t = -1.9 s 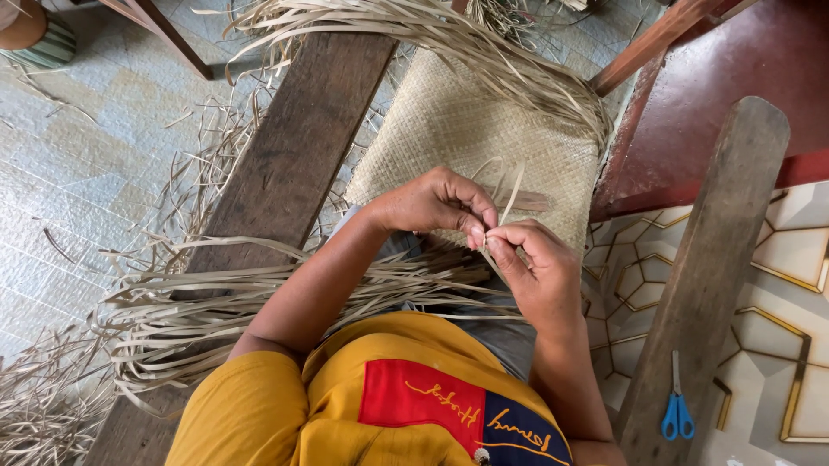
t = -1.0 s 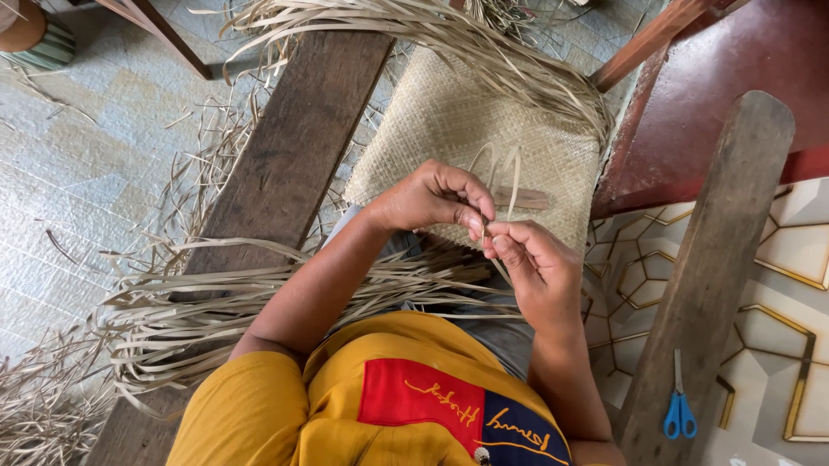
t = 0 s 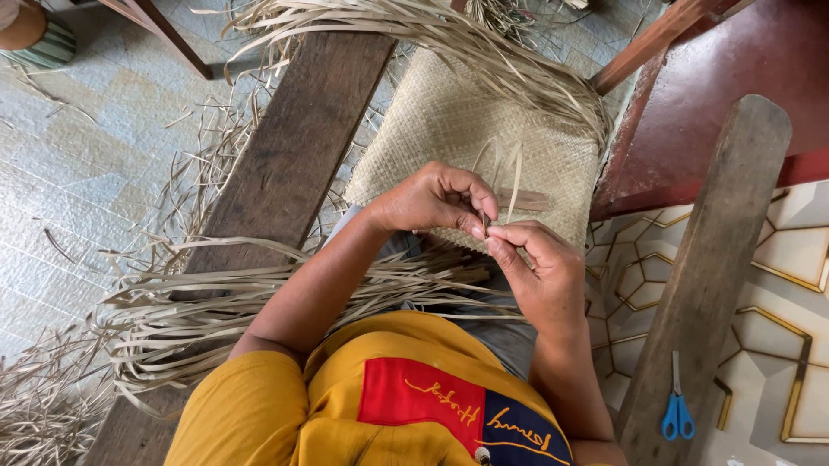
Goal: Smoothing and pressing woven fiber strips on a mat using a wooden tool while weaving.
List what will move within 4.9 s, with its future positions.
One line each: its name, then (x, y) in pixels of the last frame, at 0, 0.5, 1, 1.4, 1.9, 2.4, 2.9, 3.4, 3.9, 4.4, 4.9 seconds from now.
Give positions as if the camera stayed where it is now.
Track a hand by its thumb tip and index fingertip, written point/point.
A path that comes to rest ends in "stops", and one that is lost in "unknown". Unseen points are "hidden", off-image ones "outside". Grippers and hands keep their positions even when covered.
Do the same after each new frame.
left hand: (482, 235)/(496, 211) (480, 237)/(493, 213) (484, 234)/(495, 207) (487, 231)/(498, 204) (487, 235)/(498, 208) (486, 235)/(497, 210) (489, 232)/(506, 206) (485, 230)/(485, 219) (481, 216)/(481, 215) (489, 227)/(485, 225) (488, 231)/(487, 231)
right hand: (490, 235)/(492, 229) (489, 237)/(488, 231) (490, 233)/(491, 230) (494, 234)/(494, 235) (493, 236)/(491, 237) (491, 231)/(489, 233) (499, 233)/(500, 231) (499, 225)/(497, 230) (497, 222)/(504, 219) (497, 222)/(494, 228) (505, 222)/(500, 230)

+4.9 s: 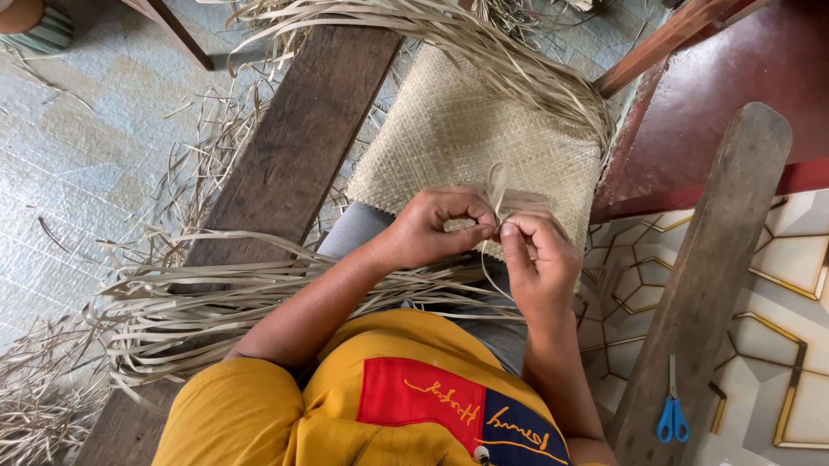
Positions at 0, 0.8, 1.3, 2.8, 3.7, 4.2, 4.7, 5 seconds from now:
left hand: (495, 232)/(494, 232) (491, 226)/(490, 228) (497, 211)/(495, 211) (513, 229)/(500, 195) (491, 195)/(480, 204) (507, 212)/(505, 203) (495, 215)/(500, 208) (505, 220)/(508, 212)
right hand: (511, 223)/(506, 231) (510, 218)/(506, 228) (500, 223)/(505, 222) (535, 206)/(534, 200) (488, 223)/(490, 235) (505, 213)/(508, 208) (510, 212)/(515, 208) (514, 212)/(517, 209)

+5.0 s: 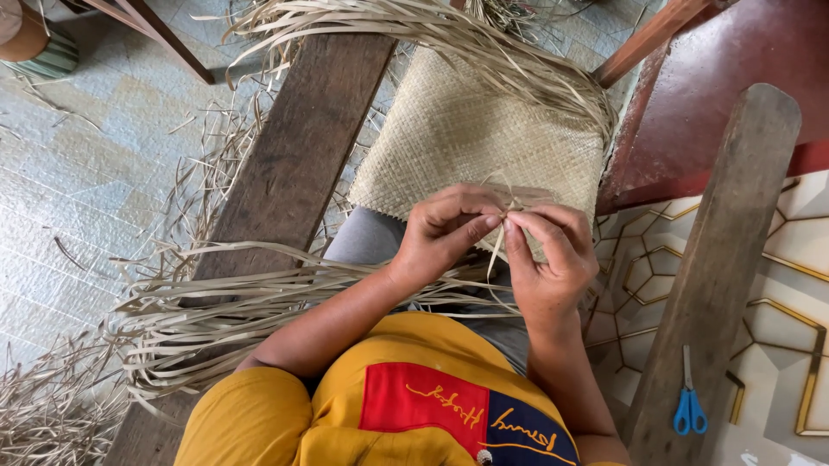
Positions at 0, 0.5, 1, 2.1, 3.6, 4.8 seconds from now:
dried palm leaf strip: (505, 216) (503, 219) (510, 223) (518, 221) (520, 228) (518, 221)
left hand: (500, 219)/(503, 210) (500, 227)/(501, 224) (505, 229)/(507, 224) (507, 227)/(510, 222) (513, 239)/(515, 236) (507, 223)/(510, 219)
right hand: (508, 210)/(512, 207) (511, 221)/(511, 218) (519, 220)/(518, 222) (528, 223)/(528, 227) (527, 229)/(526, 233) (528, 236)/(543, 221)

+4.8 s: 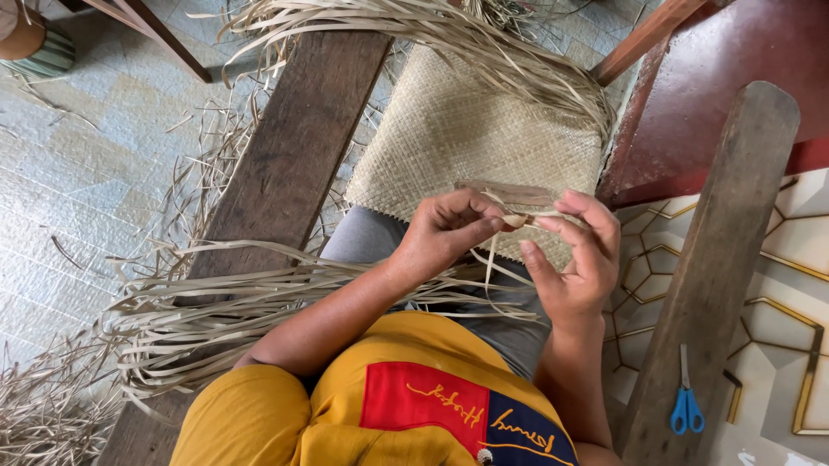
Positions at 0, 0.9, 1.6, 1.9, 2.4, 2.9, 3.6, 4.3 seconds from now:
dried palm leaf strip: (514, 220) (519, 213) (495, 228) (507, 220) (496, 235) (510, 214) (496, 224) (486, 217)
left hand: (503, 223)/(506, 218) (491, 209)/(489, 206) (494, 224)/(499, 219) (515, 238)/(508, 202) (494, 195)/(492, 199) (504, 196)/(507, 196) (505, 190)/(506, 185) (488, 173)/(487, 179)
right hand: (524, 235)/(540, 220) (589, 220)/(557, 220) (486, 239)/(490, 250) (499, 222)/(498, 235) (477, 240)/(479, 264) (515, 216)/(493, 234) (508, 222)/(501, 233) (496, 229)/(495, 240)

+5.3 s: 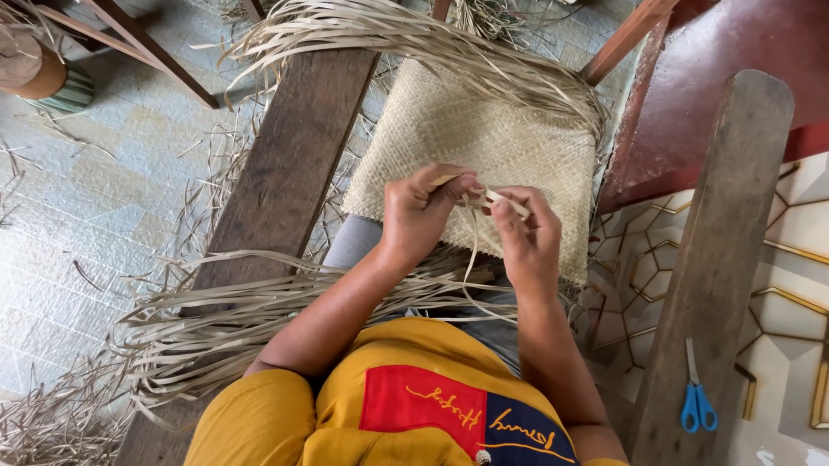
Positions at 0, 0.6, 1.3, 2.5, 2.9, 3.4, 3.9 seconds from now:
dried palm leaf strip: (482, 201) (469, 189) (457, 198) (452, 196) (439, 195) (482, 193) (457, 186)
left hand: (478, 177)/(481, 170) (458, 157)/(460, 159) (434, 145)/(438, 154) (446, 162)/(464, 160) (410, 131)/(426, 130) (491, 183)/(494, 195) (415, 128)/(437, 134)
right hand: (502, 204)/(492, 203) (508, 207)/(516, 196) (465, 219)/(468, 227) (453, 211)/(468, 220) (460, 245)/(470, 249) (499, 199)/(505, 179) (487, 222)/(491, 227)

